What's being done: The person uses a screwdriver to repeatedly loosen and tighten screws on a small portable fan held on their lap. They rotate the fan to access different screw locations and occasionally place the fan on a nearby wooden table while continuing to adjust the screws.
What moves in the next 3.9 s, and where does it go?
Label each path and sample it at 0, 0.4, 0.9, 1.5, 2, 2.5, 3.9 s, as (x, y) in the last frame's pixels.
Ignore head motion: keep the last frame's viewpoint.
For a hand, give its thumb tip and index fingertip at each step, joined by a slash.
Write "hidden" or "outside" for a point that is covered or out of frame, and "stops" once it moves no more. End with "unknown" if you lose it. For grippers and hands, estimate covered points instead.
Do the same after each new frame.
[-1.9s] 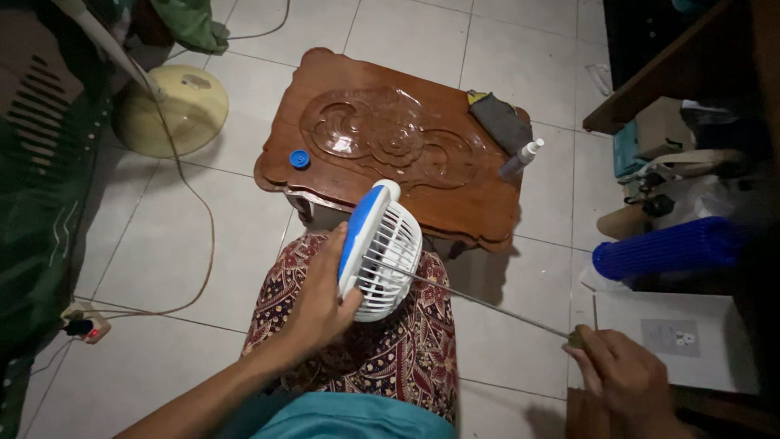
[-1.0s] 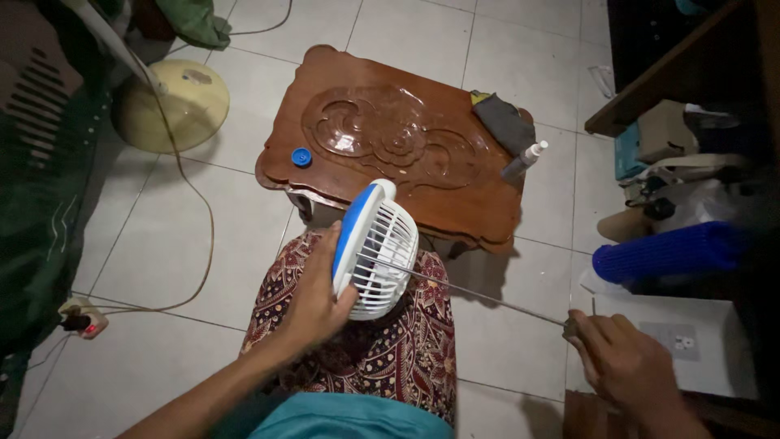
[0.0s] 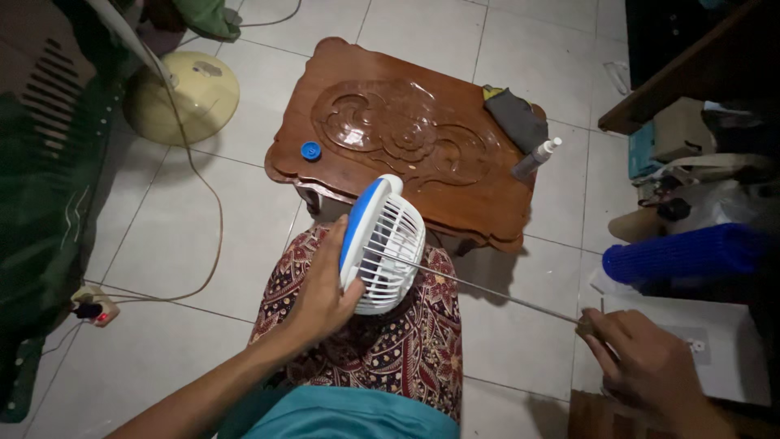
white and blue portable fan: (383, 246) (383, 248) (383, 248) (384, 244) (381, 245) (382, 247) (388, 156)
long green-handled screwdriver: (506, 298) (498, 308) (504, 302) (501, 316) (502, 296) (505, 295) (468, 94)
left hand: (351, 277)/(338, 218) (351, 278)/(341, 218) (354, 279)/(343, 220) (354, 278)/(344, 217) (354, 270)/(343, 210) (350, 260)/(341, 205) (330, 140)/(339, 125)
right hand: (581, 339)/(585, 316) (569, 349)/(566, 346) (595, 344)/(585, 326) (568, 347)/(570, 365) (569, 354)/(584, 359) (576, 350)/(583, 350) (449, 177)/(449, 168)

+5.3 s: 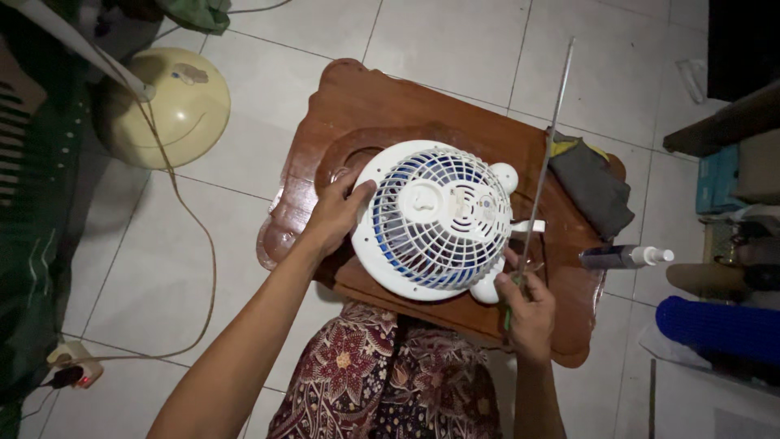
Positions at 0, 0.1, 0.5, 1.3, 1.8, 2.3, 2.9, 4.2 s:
long green-handled screwdriver: (539, 193) (543, 197) (578, 209) (542, 231) (536, 236) (539, 237) (544, 245) (548, 253)
blue bottle cap: (315, 239) (315, 239) (315, 239) (320, 244) (324, 244) (388, 299) (438, 347) (411, 386)
left hand: (371, 183)/(372, 169) (364, 178)/(362, 162) (291, 235)/(292, 219) (319, 249)/(317, 239) (322, 248)/(319, 238) (389, 305)/(388, 295) (438, 361)/(434, 343) (402, 403)/(416, 367)
right hand: (503, 279)/(499, 272) (505, 277)/(507, 259) (532, 293)/(547, 301) (519, 301)/(526, 316) (517, 296)/(528, 309) (527, 294)/(538, 298) (539, 306)/(566, 301) (413, 326)/(383, 325)

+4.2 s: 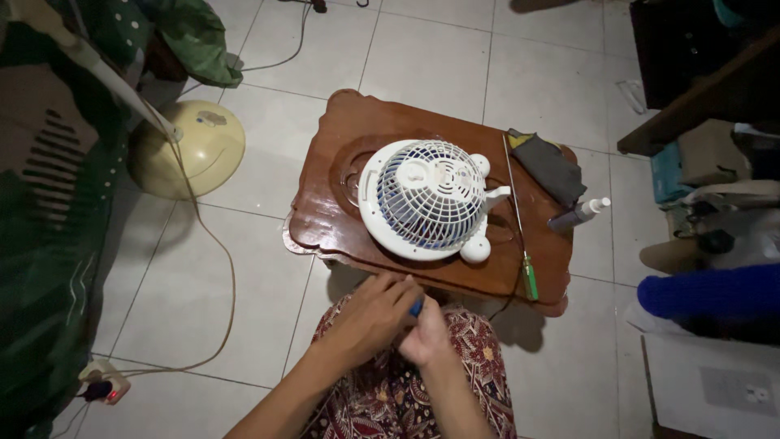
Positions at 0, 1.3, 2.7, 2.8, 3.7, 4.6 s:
blue bottle cap: (414, 306) (359, 243) stops
left hand: (409, 322)/(417, 287) (369, 257)/(354, 237) (415, 276)/(420, 278) (415, 273)/(420, 276) (411, 274)/(418, 279) (405, 265)/(409, 266)
right hand: (414, 283)/(389, 284) (430, 272)/(426, 271) (423, 279)/(425, 270) (423, 280)/(424, 270) (420, 279)/(422, 271) (421, 268)/(423, 260)

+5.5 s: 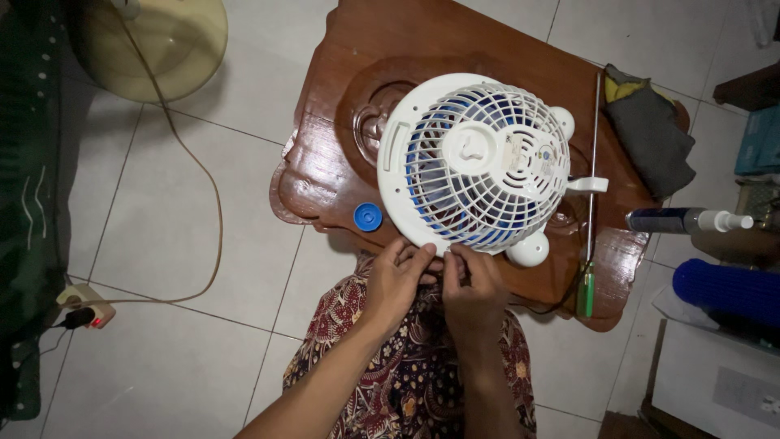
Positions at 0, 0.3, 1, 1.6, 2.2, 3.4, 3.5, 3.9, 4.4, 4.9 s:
white and blue portable fan: (475, 167) (473, 166) (469, 162) (466, 161) (461, 162) (387, 347) (386, 356) (392, 362) (396, 368) (405, 385)
long green-handled screwdriver: (592, 198) (592, 198) (594, 199) (598, 202) (632, 238) (556, 409) (556, 425) (552, 435) (564, 419) (574, 415)
left hand: (430, 247)/(434, 242) (429, 245)/(432, 242) (426, 227)/(423, 221) (407, 197)/(427, 183) (403, 185)/(415, 165) (305, 349)/(332, 327) (309, 356)/(333, 334) (322, 360)/(336, 337) (344, 370)/(357, 343) (351, 386)/(360, 343)
right hand: (449, 256)/(454, 248) (449, 257)/(453, 248) (591, 258)/(603, 256) (584, 261)/(599, 257) (635, 355)/(652, 335) outside outside outside outside outside

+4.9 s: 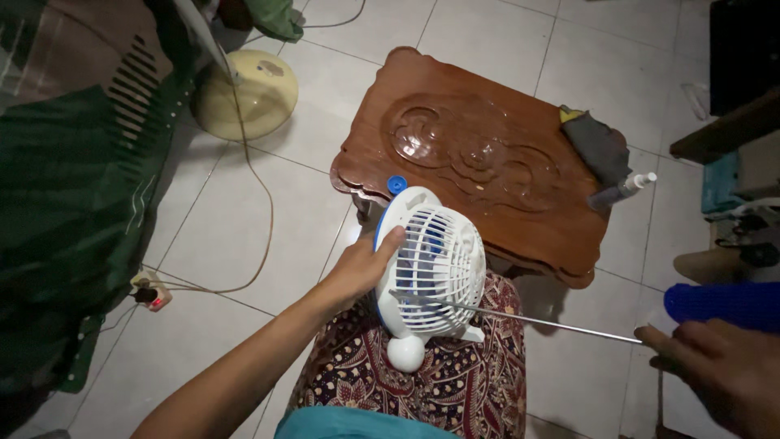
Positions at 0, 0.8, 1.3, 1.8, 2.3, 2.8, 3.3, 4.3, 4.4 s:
white and blue portable fan: (428, 271) (439, 269) (450, 261) (450, 260) (458, 259) stops
long green-handled screwdriver: (555, 324) (576, 314) (587, 316) (571, 339) (568, 335) (563, 342) stops
left hand: (399, 230)/(400, 236) (418, 312)/(381, 240) (413, 289)/(412, 213) (413, 284)/(410, 214) (423, 282)/(417, 215) (430, 278)/(430, 199) (434, 274)/(440, 201) (431, 276)/(439, 205) (428, 277)/(435, 206)
right hand: (666, 370)/(646, 330) (686, 361)/(686, 336) (679, 382)/(699, 366) (657, 396)/(670, 404) (657, 406)/(660, 390) (670, 414)/(685, 384) (658, 388)/(665, 412) (657, 381)/(648, 391) (651, 404)/(655, 389)

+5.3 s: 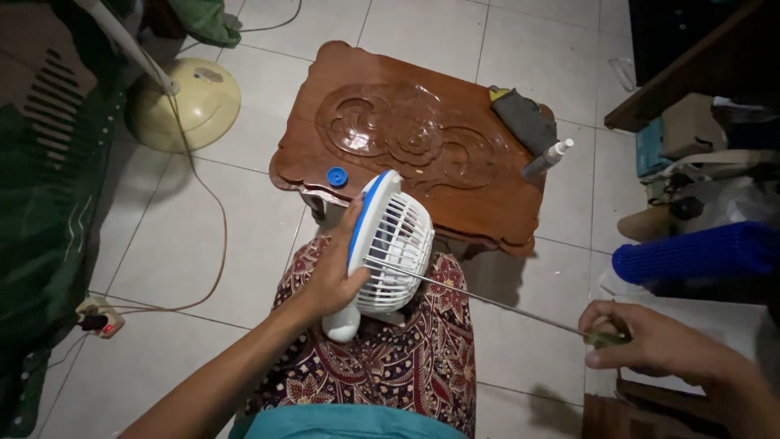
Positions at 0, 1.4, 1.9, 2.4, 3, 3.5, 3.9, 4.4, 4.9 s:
long green-handled screwdriver: (507, 307) (505, 298) (501, 300) (501, 297) (503, 297) (506, 299) (503, 290) (507, 301) (490, 290)
right hand: (585, 347)/(588, 332) (587, 336)/(589, 316) (588, 337)/(587, 322) (579, 336)/(581, 337) (583, 339)/(592, 315) (584, 323)/(591, 351) (583, 332)/(589, 310) (582, 326)/(581, 343) (577, 331)/(576, 312)

